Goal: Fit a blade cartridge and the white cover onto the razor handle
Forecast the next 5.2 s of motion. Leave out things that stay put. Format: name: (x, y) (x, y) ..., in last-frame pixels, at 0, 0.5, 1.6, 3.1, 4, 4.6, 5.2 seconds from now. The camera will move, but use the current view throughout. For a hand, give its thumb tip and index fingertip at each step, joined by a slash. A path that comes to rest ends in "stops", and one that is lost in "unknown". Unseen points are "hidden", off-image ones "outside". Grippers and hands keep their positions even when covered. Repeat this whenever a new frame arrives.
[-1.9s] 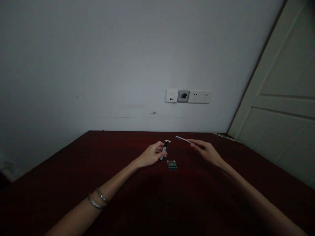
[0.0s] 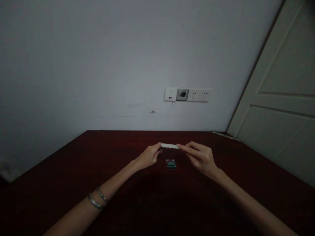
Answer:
white toothbrush: (181, 147) (184, 147) (182, 146) (183, 145) (184, 144) (186, 145) (188, 141)
right hand: (187, 151)/(178, 145) (188, 150)/(181, 144) (186, 148)/(179, 141) (187, 148)/(179, 142) (188, 148)/(179, 141) (187, 148)/(180, 142) (188, 144)/(183, 138)

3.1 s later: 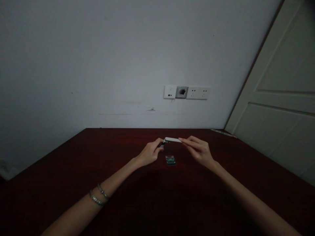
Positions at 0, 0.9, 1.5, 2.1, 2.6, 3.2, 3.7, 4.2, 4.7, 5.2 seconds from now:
gray and black razor handle: (161, 146) (161, 145) (161, 145) (161, 144) (164, 151) (164, 149) (163, 148) (163, 147) (165, 152) (167, 149)
white toothbrush: (184, 142) (184, 140) (186, 141) (188, 137) (184, 140) (184, 141) (190, 140) (175, 150) (176, 163) (175, 154)
left hand: (161, 148)/(164, 147) (161, 148)/(164, 147) (161, 147)/(164, 146) (163, 147)/(162, 144) (168, 153)/(167, 149) (164, 153)/(166, 148) (166, 151)/(166, 147) (167, 150)/(166, 146) (169, 156)/(171, 150) (169, 154)/(170, 148)
right hand: (186, 145)/(179, 138) (187, 145)/(179, 138) (186, 145)/(179, 139) (188, 141)/(182, 135) (185, 143)/(179, 136) (185, 144)/(179, 138) (188, 142)/(185, 136) (174, 148)/(172, 156) (175, 154)/(173, 163) (174, 156)/(171, 164)

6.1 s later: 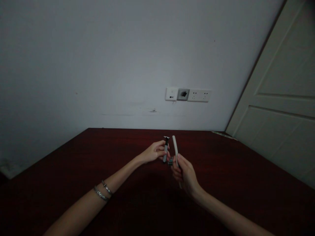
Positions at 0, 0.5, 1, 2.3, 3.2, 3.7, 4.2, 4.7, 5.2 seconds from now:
white toothbrush: (177, 159) (178, 158) (176, 162) (172, 161) (177, 154) (173, 161) (176, 157) (173, 155) (171, 164)
left hand: (169, 154)/(169, 150) (170, 153)/(169, 149) (169, 153)/(168, 149) (166, 149)/(162, 145) (167, 151)/(163, 146) (167, 151)/(166, 146) stops

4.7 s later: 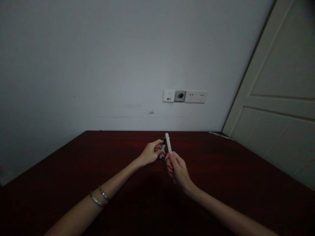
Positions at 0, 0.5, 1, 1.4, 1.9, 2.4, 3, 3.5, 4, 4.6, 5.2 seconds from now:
gray and black razor handle: (163, 147) (162, 147) (164, 147) (155, 144) (157, 147) stops
white toothbrush: (171, 156) (168, 166) (174, 155) (182, 139) (178, 152) (181, 150) (181, 151) (177, 151) (180, 149) (182, 146) (181, 148)
left hand: (166, 152)/(166, 147) (164, 151)/(165, 146) (165, 151)/(167, 147) (157, 143)/(161, 142) (156, 147)/(163, 144) (155, 147)/(162, 144) stops
right hand: (169, 156)/(167, 163) (168, 158)/(165, 166) (172, 156)/(169, 163) (182, 142)/(177, 145) (176, 153)/(177, 159) (179, 151)/(181, 158) (177, 153)/(181, 159) (176, 151)/(180, 157) (177, 150)/(182, 156) stops

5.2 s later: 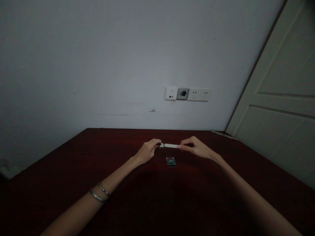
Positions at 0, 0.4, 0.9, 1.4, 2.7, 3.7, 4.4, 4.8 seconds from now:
gray and black razor handle: (158, 146) (164, 152) (165, 155) (164, 153) (162, 145) (164, 146) (164, 147) (161, 145)
white toothbrush: (183, 147) (179, 141) (181, 143) (185, 143) (182, 149) (172, 164) stops
left hand: (157, 146)/(161, 143) (167, 152)/(166, 148) (168, 156)/(168, 152) (166, 156)/(166, 152) (164, 148)/(165, 144) (168, 150)/(168, 145) (167, 149)/(168, 145) (163, 146)/(166, 144)
right hand: (178, 147)/(184, 153) (177, 140)/(178, 145) (178, 142)/(179, 147) (180, 142)/(181, 148) (179, 142)/(176, 147) (172, 154)/(170, 161) (170, 153)/(169, 160) (173, 162)/(170, 171)

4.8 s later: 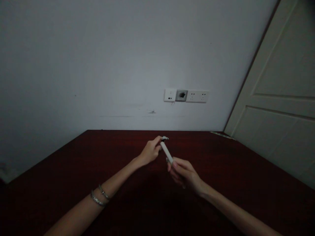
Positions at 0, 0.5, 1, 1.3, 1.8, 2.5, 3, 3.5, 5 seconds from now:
white toothbrush: (173, 163) (182, 157) (185, 156) (184, 158) (187, 154) (187, 160) (178, 155) (181, 151) (193, 137)
left hand: (163, 147)/(165, 145) (156, 148)/(164, 145) (157, 147)/(164, 144) (157, 147)/(163, 145) (157, 146)/(163, 144) (157, 145)/(162, 144) (158, 146)/(165, 144) (160, 146)/(165, 144) (169, 150)/(168, 147)
right hand: (172, 163)/(170, 171) (178, 156)/(180, 165) (180, 155)/(182, 164) (179, 157)/(182, 166) (183, 154)/(183, 160) (183, 161)/(182, 163) (176, 158)/(178, 156) (181, 153)/(180, 150) (190, 141)/(190, 140)

